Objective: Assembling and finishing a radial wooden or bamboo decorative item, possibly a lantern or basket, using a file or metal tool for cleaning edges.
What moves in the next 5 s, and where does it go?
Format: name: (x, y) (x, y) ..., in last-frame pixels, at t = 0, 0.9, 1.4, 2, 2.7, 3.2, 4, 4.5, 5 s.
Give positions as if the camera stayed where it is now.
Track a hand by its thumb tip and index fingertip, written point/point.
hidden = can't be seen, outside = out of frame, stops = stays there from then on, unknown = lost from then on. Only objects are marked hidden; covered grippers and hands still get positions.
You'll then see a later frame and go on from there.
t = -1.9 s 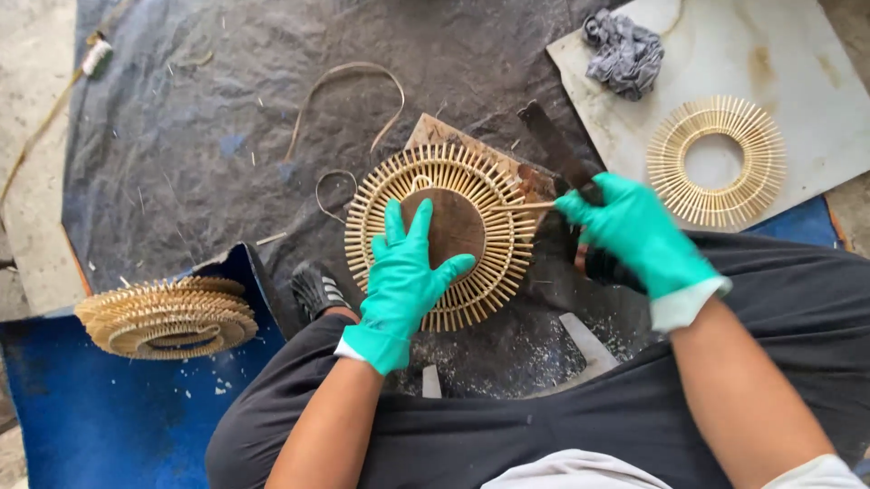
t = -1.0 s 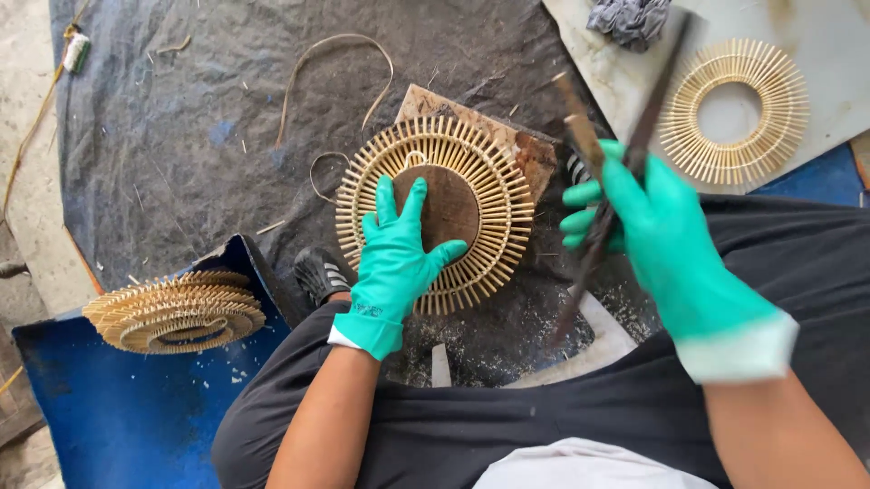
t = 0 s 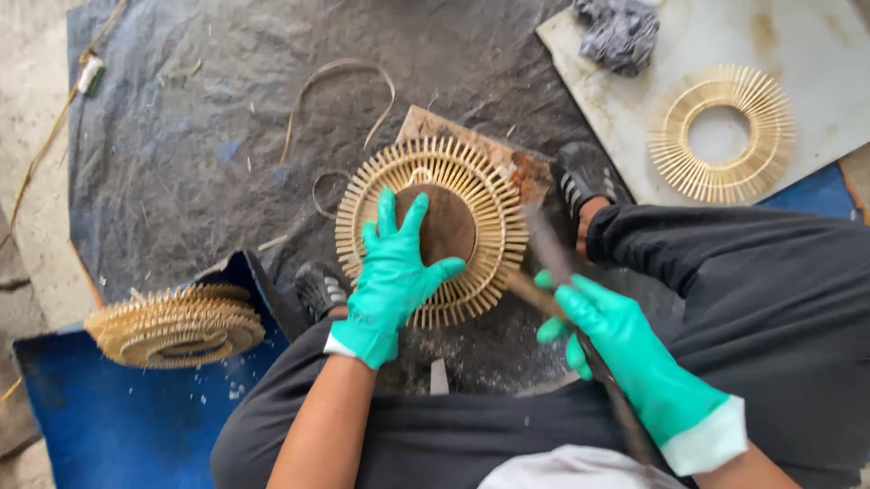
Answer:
long dark metal file: (593, 350) (595, 317) (591, 315) (590, 326) (592, 361) (587, 372) (583, 235) (559, 187) (637, 337)
flat bamboo stick: (551, 304) (548, 287) (547, 284) (552, 290) (552, 303) (543, 325) (558, 213) (557, 195) (571, 262)
left hand: (455, 266)/(418, 195) (448, 282)/(432, 202) (436, 287)/(442, 218) (438, 279)/(436, 211) (461, 271)/(421, 201) (467, 260)/(404, 202) (451, 279)/(420, 216) (451, 278)/(426, 215) (453, 267)/(414, 198)
right hand: (557, 292)/(541, 285) (552, 269)/(538, 262) (549, 265)/(538, 253) (564, 276)/(548, 265) (567, 296)/(551, 291) (555, 303)/(540, 303) (535, 214)/(552, 215) (532, 194)/(545, 194) (605, 252)/(577, 266)

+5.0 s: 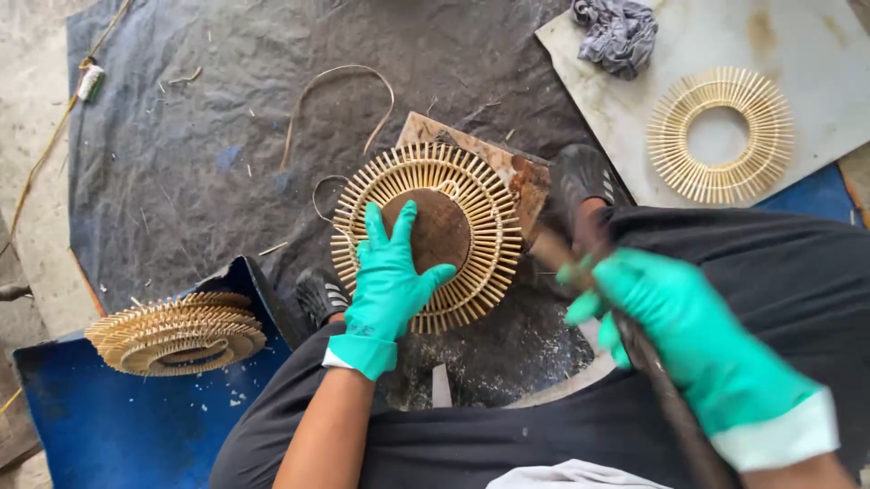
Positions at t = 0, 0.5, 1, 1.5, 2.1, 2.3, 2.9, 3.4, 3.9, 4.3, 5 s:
long dark metal file: (639, 346) (608, 365) (592, 357) (620, 185) (557, 190) (595, 327) (580, 350) (612, 247) (571, 196) (579, 177) (624, 177)
flat bamboo stick: (571, 269) (555, 319) (546, 322) (569, 184) (531, 194) (544, 298) (533, 316) (554, 236) (554, 193) (566, 178) (562, 171)
right hand: (606, 260)/(577, 273) (572, 290)/(551, 283) (558, 296)/(536, 296) (577, 181)/(586, 183) (523, 193)/(535, 180) (569, 271)/(542, 276) (552, 291)/(533, 292) (573, 228)/(567, 219) (531, 199)/(543, 190) (543, 184)/(554, 177) (573, 180)/(573, 174)

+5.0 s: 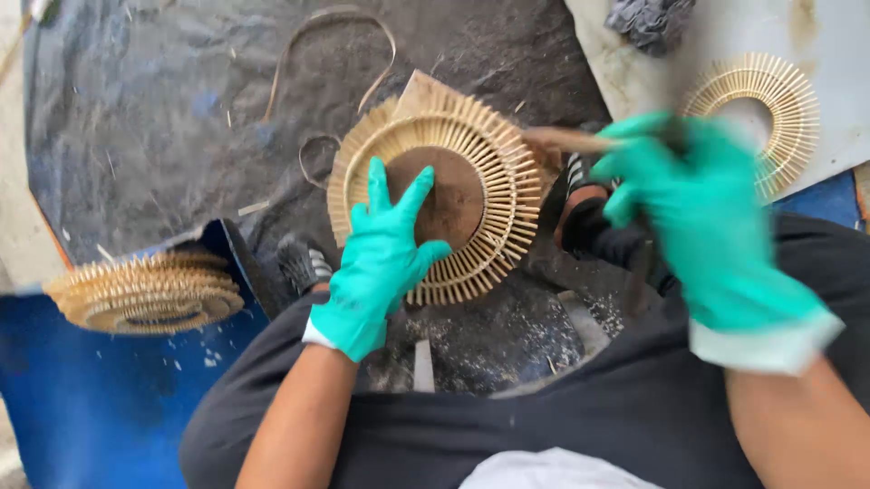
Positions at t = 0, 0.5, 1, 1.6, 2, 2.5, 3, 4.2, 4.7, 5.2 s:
long dark metal file: (666, 156) (682, 291) (679, 318) (704, 357) (686, 335) (679, 330) (657, 328) (719, 276) (589, 127) (610, 154)
flat bamboo stick: (595, 143) (543, 284) (531, 280) (545, 295) (544, 296) (553, 297) (544, 294) (585, 231) (574, 172) (565, 179)
left hand: (451, 252)/(426, 171) (453, 246)/(423, 169) (455, 251)/(430, 171) (447, 256)/(433, 179) (445, 255)/(441, 182) (447, 265)/(441, 192) (441, 267)/(443, 197) (415, 261)/(446, 219) (449, 259)/(428, 188) (451, 261)/(427, 188)
right hand: (609, 154)/(605, 148) (562, 287)/(547, 264) (550, 286)/(536, 265) (550, 297)/(534, 270) (551, 295)/(535, 272) (559, 297)/(549, 274) (557, 292)/(542, 266) (580, 241)/(577, 223) (557, 165)/(579, 165) (573, 157)/(577, 175)

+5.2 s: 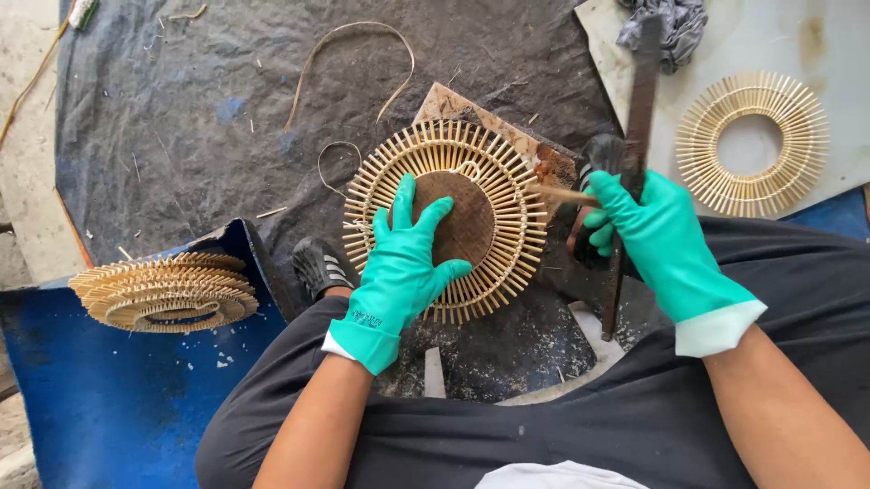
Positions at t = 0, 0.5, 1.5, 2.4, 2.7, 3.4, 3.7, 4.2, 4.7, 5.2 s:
spoked bamboo ring with wooden centre disc: (446, 221) (444, 226) (444, 235) (443, 229) (438, 231) (439, 226) (433, 235) (445, 231) stops
long dark metal file: (631, 177) (587, 185) (648, 310) (582, 168) (615, 310) (628, 334) (622, 322) (606, 228) (629, 284) (607, 324)
flat bamboo stick: (585, 198) (584, 196) (596, 281) (556, 192) (576, 306) (563, 297) (582, 320) (589, 229) (582, 255) (572, 328)
left hand: (466, 274)/(446, 201) (463, 275)/(447, 204) (464, 275)/(450, 202) (464, 274)/(453, 201) (462, 275)/(450, 200) (464, 272)/(448, 197) (463, 268)/(446, 195) (473, 267)/(424, 192) (477, 258)/(412, 191) (473, 256)/(407, 190)
right hand: (593, 178)/(595, 195) (552, 194)/(583, 183) (622, 250)/(599, 254) (560, 184)/(573, 182) (591, 275)/(572, 280) (593, 269)/(565, 275) (604, 280)/(574, 282) (571, 227)/(581, 224) (605, 241)/(577, 243) (592, 297)/(565, 297)

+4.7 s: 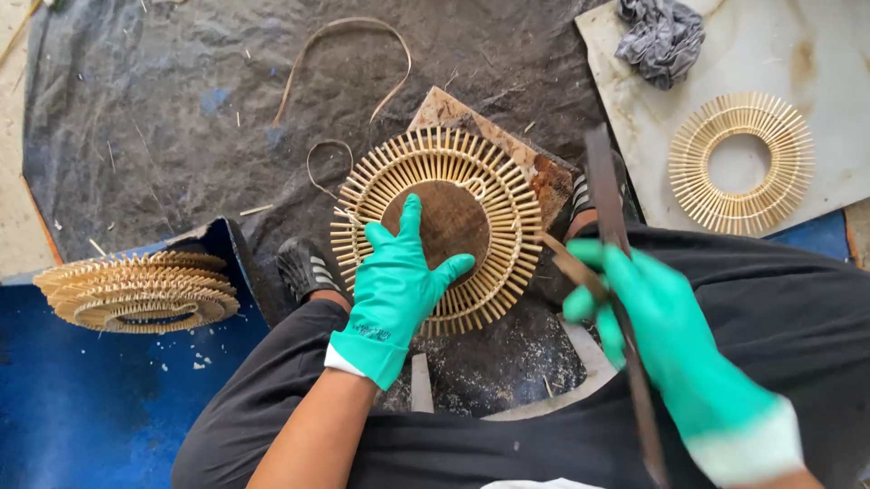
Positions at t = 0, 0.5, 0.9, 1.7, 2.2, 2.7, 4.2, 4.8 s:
long dark metal file: (625, 302) (602, 342) (615, 191) (619, 236) (579, 192) (660, 369) (720, 277) (728, 272)
flat bamboo stick: (579, 270) (566, 344) (572, 201) (573, 237) (580, 210) (601, 313) (568, 257) (571, 259)
left hand: (470, 268)/(406, 195) (467, 265)/(401, 194) (456, 270)/(411, 195) (455, 270)/(430, 192) (458, 275)/(438, 194) (456, 268)/(428, 193) (447, 270)/(456, 218) (432, 280)/(443, 219)
right hand: (603, 258)/(573, 257) (588, 314)/(559, 312) (574, 192)/(587, 197) (582, 221)/(587, 233) (552, 209)/(576, 195) (637, 296)/(612, 311) (583, 256)/(572, 232) (581, 253)/(575, 233)

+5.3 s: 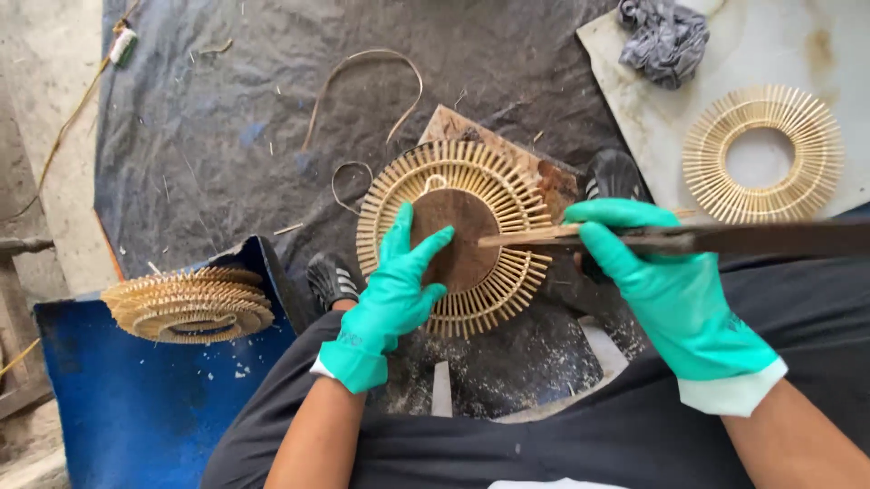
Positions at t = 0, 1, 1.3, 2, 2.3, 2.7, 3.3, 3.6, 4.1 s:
spoked bamboo ring with wooden centre disc: (454, 238) (460, 268) (446, 248) (443, 235) (445, 238) (441, 257) (438, 270) (437, 267) (444, 277)
long dark metal file: (727, 239) (577, 257) (627, 230) (564, 199) (596, 200) (541, 225) (517, 236) (517, 236) hidden
flat bamboo stick: (578, 231) (642, 239) (597, 187) (567, 205) (569, 175) hidden hidden hidden hidden
left hand: (440, 289)/(447, 227) (476, 288)/(459, 212) (460, 284)/(451, 215) (456, 282)/(438, 203) (457, 277)/(435, 203) (462, 268)/(457, 208) (450, 259)/(425, 208) (439, 252)/(410, 209) (409, 205)/(402, 202)
right hand: (584, 227)/(575, 210) (555, 214)/(579, 215) (593, 189)/(604, 187) (550, 214)/(564, 196) (560, 190)/(568, 192) (535, 215)/(552, 209) (503, 224)/(512, 226) (494, 214)/(505, 211) (429, 208)/(453, 205)

